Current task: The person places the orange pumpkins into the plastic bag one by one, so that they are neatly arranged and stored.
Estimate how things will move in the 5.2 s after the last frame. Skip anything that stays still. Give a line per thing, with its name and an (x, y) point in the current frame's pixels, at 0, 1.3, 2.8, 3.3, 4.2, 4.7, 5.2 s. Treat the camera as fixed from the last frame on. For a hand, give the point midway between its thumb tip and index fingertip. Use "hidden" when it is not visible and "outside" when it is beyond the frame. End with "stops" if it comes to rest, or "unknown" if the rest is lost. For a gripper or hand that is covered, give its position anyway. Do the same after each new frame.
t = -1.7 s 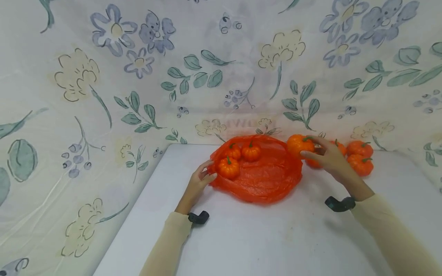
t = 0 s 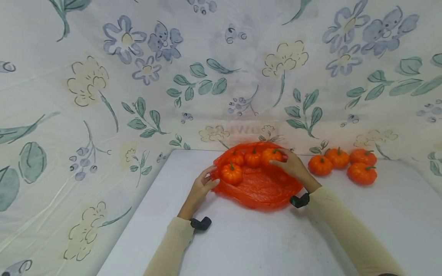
right hand: (262, 155) (264, 158) (267, 162) (274, 159) (355, 158) (360, 169) (354, 172)

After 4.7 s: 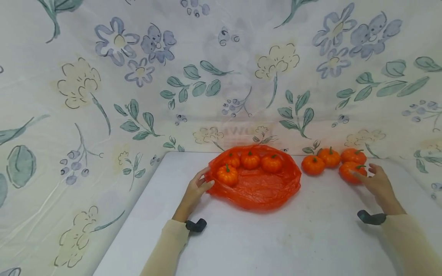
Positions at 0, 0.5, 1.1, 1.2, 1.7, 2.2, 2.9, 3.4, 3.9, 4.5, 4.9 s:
small orange pumpkin: (352, 172) (352, 172) (352, 172) (352, 173) (353, 170) (339, 163) (296, 155) (270, 155) (252, 158) (248, 165) (248, 171)
right hand: (351, 168) (346, 171) (346, 171) (346, 171) (347, 168) (330, 161) (285, 154) (259, 153) (241, 156) (236, 163) (237, 168)

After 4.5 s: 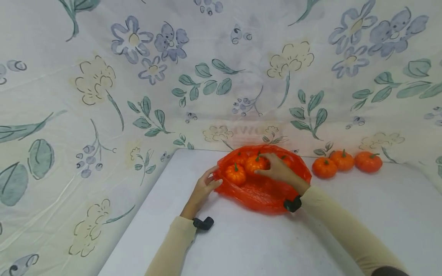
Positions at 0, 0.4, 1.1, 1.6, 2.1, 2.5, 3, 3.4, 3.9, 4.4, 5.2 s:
small orange pumpkin: (257, 165) (256, 171) stops
right hand: (245, 163) (245, 167) (246, 170) (250, 171) (268, 163) (299, 157) (315, 162) (311, 164) (313, 166) (312, 167) (316, 165)

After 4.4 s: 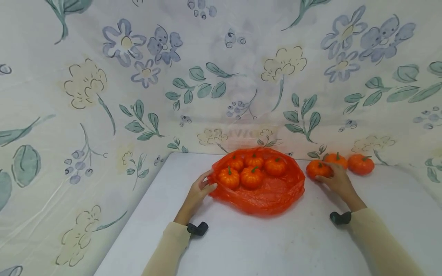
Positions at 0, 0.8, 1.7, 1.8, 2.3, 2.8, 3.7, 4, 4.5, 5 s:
small orange pumpkin: (318, 170) (321, 168) (307, 169) (304, 169) (286, 170) (277, 174) (276, 181) stops
right hand: (306, 170) (310, 167) (296, 167) (292, 167) (275, 169) (266, 173) (265, 179) (265, 179) (265, 178) (274, 173)

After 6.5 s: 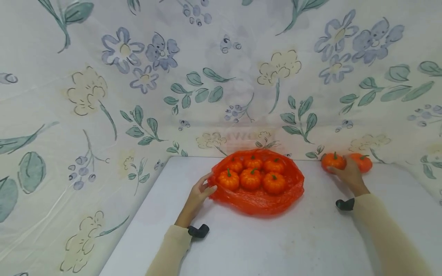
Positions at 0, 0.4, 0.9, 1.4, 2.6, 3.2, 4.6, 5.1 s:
small orange pumpkin: (334, 162) (333, 162) (335, 161) (329, 160) (253, 179) (244, 188) (241, 193) (241, 194)
right hand: (323, 162) (324, 164) (325, 162) (317, 159) (244, 179) (235, 187) (233, 193) (251, 178)

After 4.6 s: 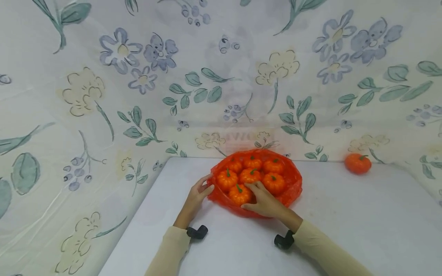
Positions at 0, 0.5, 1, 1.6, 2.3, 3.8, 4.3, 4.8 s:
small orange pumpkin: (358, 163) (358, 163) (358, 163) (357, 163) (357, 163) (340, 164) (311, 169) (275, 181)
right hand: (232, 194) (250, 178) (306, 157) (349, 164) (352, 165) (333, 160) (302, 166) (267, 177)

